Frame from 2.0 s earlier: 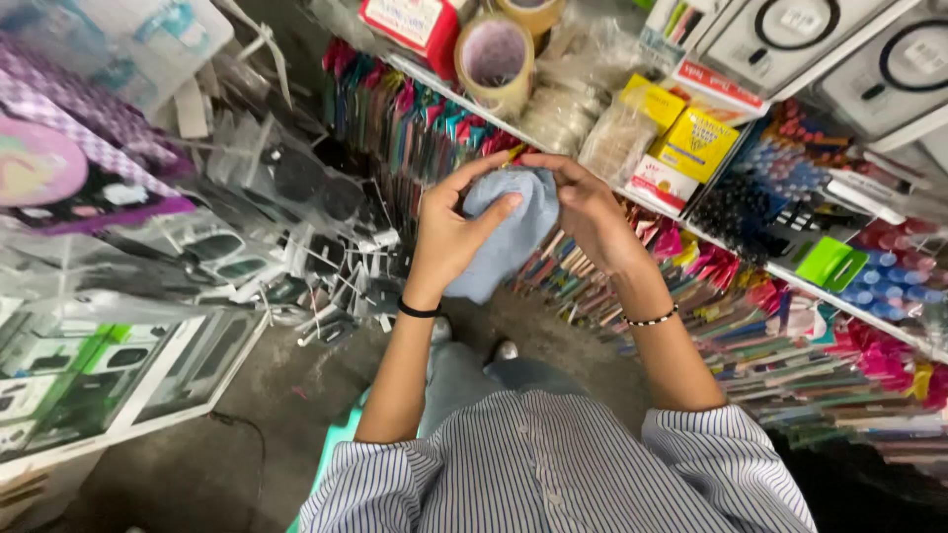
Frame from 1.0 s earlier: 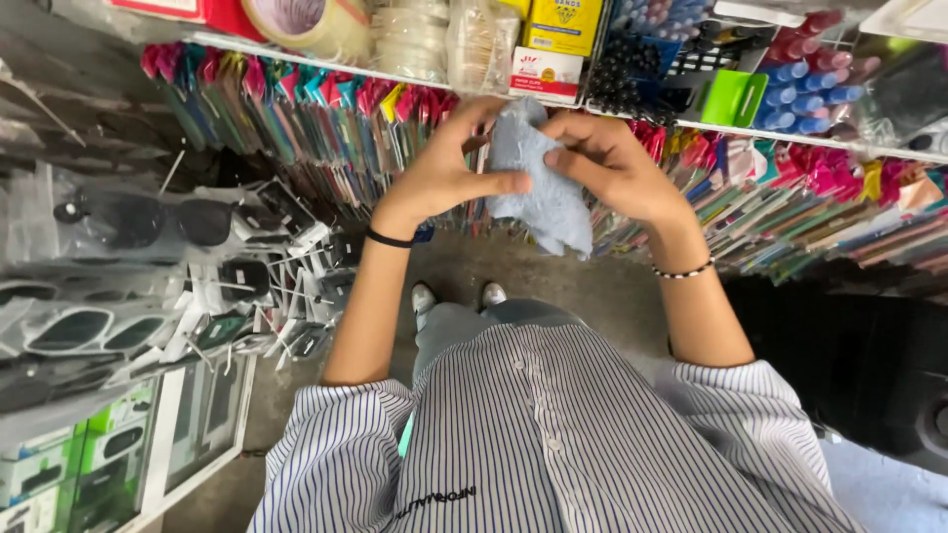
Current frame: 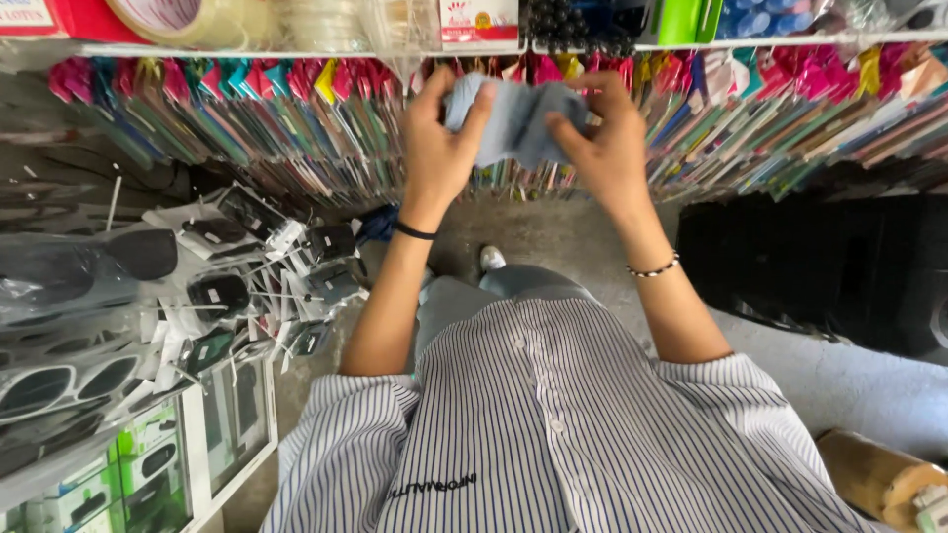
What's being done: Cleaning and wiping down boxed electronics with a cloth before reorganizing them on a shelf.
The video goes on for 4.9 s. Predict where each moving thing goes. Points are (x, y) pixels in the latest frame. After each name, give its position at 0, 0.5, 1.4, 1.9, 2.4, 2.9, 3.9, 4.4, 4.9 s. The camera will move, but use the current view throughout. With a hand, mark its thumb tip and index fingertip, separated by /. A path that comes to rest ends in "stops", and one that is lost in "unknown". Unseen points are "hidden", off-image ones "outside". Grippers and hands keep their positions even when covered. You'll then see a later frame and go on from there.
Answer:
light blue cloth: (514, 121) (513, 114) (777, 62) (859, 26) outside (544, 61) (525, 131) (543, 124) (594, 42)
tall green and white selfie stick box: (687, 21) (687, 21) (687, 21) outside (611, 77) (526, 158) (490, 112) (495, 123) (481, 146)
left hand: (490, 91)/(468, 102) (460, 90)/(474, 80) (697, 69)/outside (761, 40)/outside (661, 77)/outside (577, 120)/(551, 58) (530, 136)/(516, 48) (532, 144)/(513, 54) (501, 141)/(481, 53)
right hand: (556, 116)/(573, 83) (541, 106)/(570, 67) (753, 61)/(804, 37) (839, 39)/outside outside (576, 66)/(544, 16) (545, 153)/(518, 84) (535, 146)/(511, 90) (609, 63)/(577, 5)

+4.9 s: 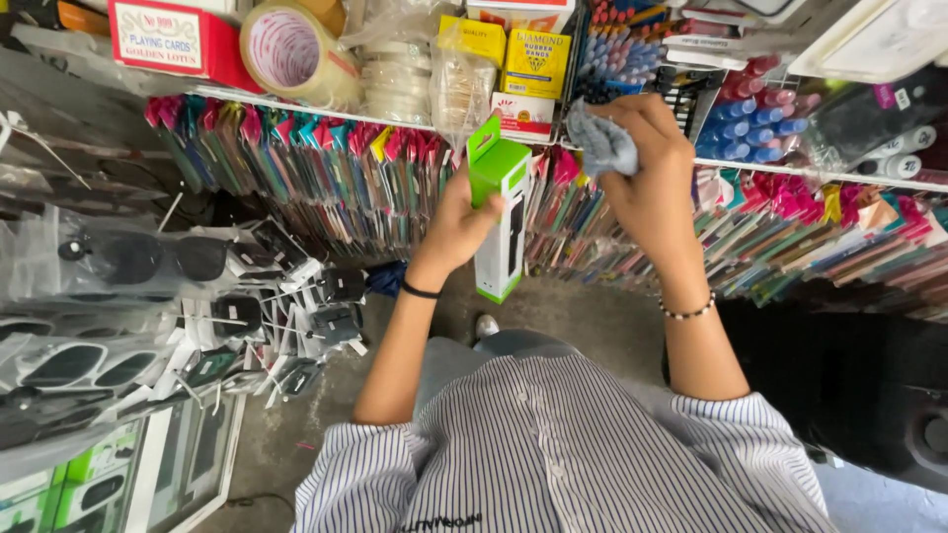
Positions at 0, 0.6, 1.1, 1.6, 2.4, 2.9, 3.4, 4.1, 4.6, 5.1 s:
light blue cloth: (600, 142) (511, 150) (507, 208) (488, 220) (495, 267) (485, 171) (385, 171) (360, 266) (414, 231) (496, 196)
tall green and white selfie stick box: (499, 210) (489, 229) (495, 234) (485, 234) (469, 219) (463, 242) (390, 226) (347, 191) (411, 195) (421, 186)
left hand: (518, 208)/(508, 138) (451, 146)/(498, 131) (457, 148)/(509, 138) (433, 143)/(482, 123) (413, 138)/(479, 144) (444, 181)/(484, 192) (328, 159)/(377, 137) (329, 136)/(338, 122) (361, 173)/(394, 162) (365, 166)/(391, 138)
right hand: (610, 159)/(588, 114) (525, 175)/(500, 123) (521, 221)/(500, 174) (518, 238)/(475, 180) (494, 281)/(475, 237) (500, 200)/(476, 152) (410, 198)/(366, 149) (386, 283)/(337, 245) (424, 237)/(421, 203) (492, 211)/(497, 188)

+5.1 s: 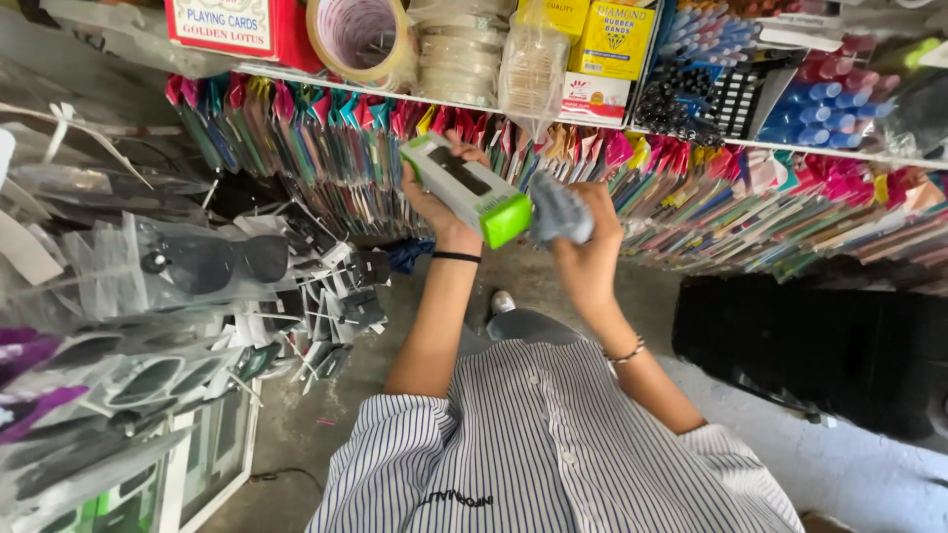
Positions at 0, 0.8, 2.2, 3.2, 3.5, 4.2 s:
light blue cloth: (558, 210) (529, 192) (550, 178) (547, 199) (520, 210) (535, 236)
tall green and white selfie stick box: (465, 187) (518, 244) (524, 242) (527, 232) (527, 219) (496, 222)
left hand: (404, 163)/(434, 133) (488, 197)/(486, 154) (511, 207)/(474, 167) (520, 202)/(474, 156) (524, 208)/(483, 164) (454, 197)/(491, 179)
right hand: (553, 226)/(561, 202) (546, 207)/(518, 165) (566, 202)/(533, 158) (564, 215)/(544, 168) (538, 220)/(520, 177) (556, 243)/(525, 201)

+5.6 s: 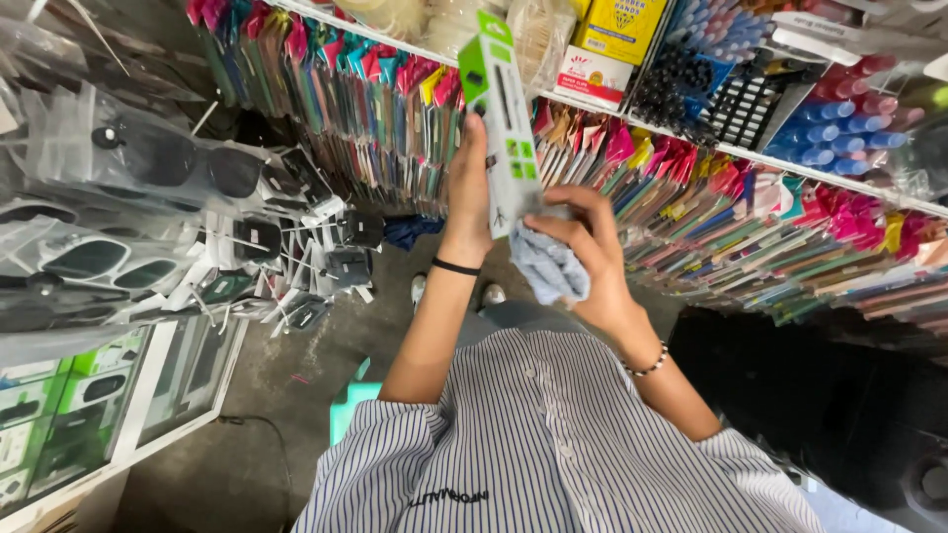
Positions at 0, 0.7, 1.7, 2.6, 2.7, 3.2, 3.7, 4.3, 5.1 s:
light blue cloth: (548, 264) (507, 268) (567, 65) (399, 171) (352, 174) outside outside outside outside
tall green and white selfie stick box: (501, 126) (496, 144) (518, 183) (281, 52) (190, 13) hidden hidden hidden hidden
left hand: (466, 116)/(513, 113) (463, 151)/(518, 150) (500, 163)/(513, 136) (348, 73)/(367, 36) (307, 55)/(314, 7) outside unknown
right hand: (526, 252)/(543, 210) (521, 267)/(494, 240) (569, 88)/(575, 43) (405, 183)/(409, 139) (366, 191)/(356, 144) outside unknown

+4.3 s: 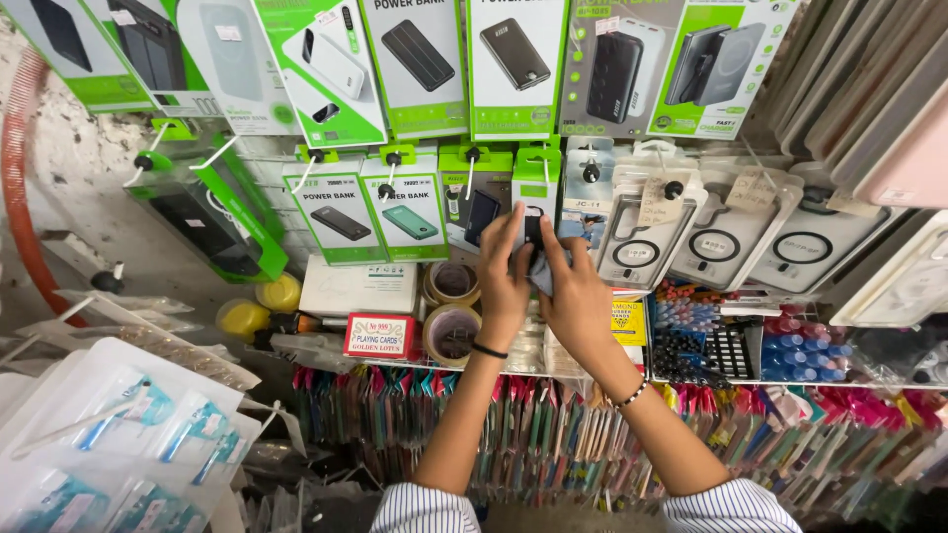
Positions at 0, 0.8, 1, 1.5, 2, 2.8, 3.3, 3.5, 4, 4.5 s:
light blue cloth: (542, 272) (526, 254) (509, 207) (501, 186) (505, 196) (525, 238) (594, 235) (595, 234) (586, 235) (566, 232)
tall green and white selfie stick box: (533, 200) (568, 165) stops
small black hook cap: (472, 152) (472, 152) (472, 152) hidden hidden (507, 213) (575, 216) (574, 216) (571, 215) (559, 209)
left hand: (523, 243)/(520, 204) (507, 224)/(490, 197) (465, 180)/(466, 157) (506, 135)/(495, 166) (498, 145)/(500, 167) (499, 198)/(508, 213) (569, 206)/(574, 221) (567, 204)/(571, 219) (563, 204)/(567, 219) (537, 208)/(561, 227)
right hand: (545, 286)/(546, 217) (522, 271)/(523, 225) (510, 222)/(509, 184) (497, 202)/(509, 153) (499, 210)/(509, 160) (514, 240)/(513, 202) (579, 239)/(583, 208) (579, 237)/(581, 205) (575, 240)/(576, 207) (561, 238)/(563, 201)

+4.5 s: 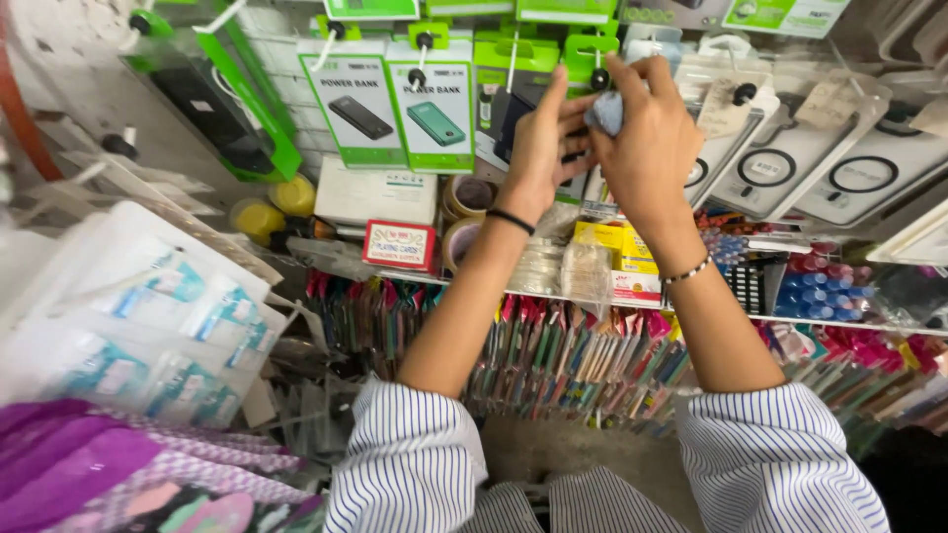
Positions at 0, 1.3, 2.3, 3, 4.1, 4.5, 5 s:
light blue cloth: (604, 113) hidden hidden (684, 278) outside outside outside
small black hook cap: (600, 78) hidden outside outside hidden hidden hidden
green and gray power bank box: (508, 101) (448, 45) (466, 120) (584, 300) outside outside outside
green and gray power bank box: hidden hidden (422, 127) (560, 241) outside outside outside
left hand: (569, 78)/(598, 105) (463, 101)/(469, 102) (475, 183)/(462, 164) (546, 338)/(546, 302) outside outside outside
right hand: (597, 121)/(605, 68) (478, 51)/outside (485, 128)/outside (635, 287)/(683, 183) outside outside outside

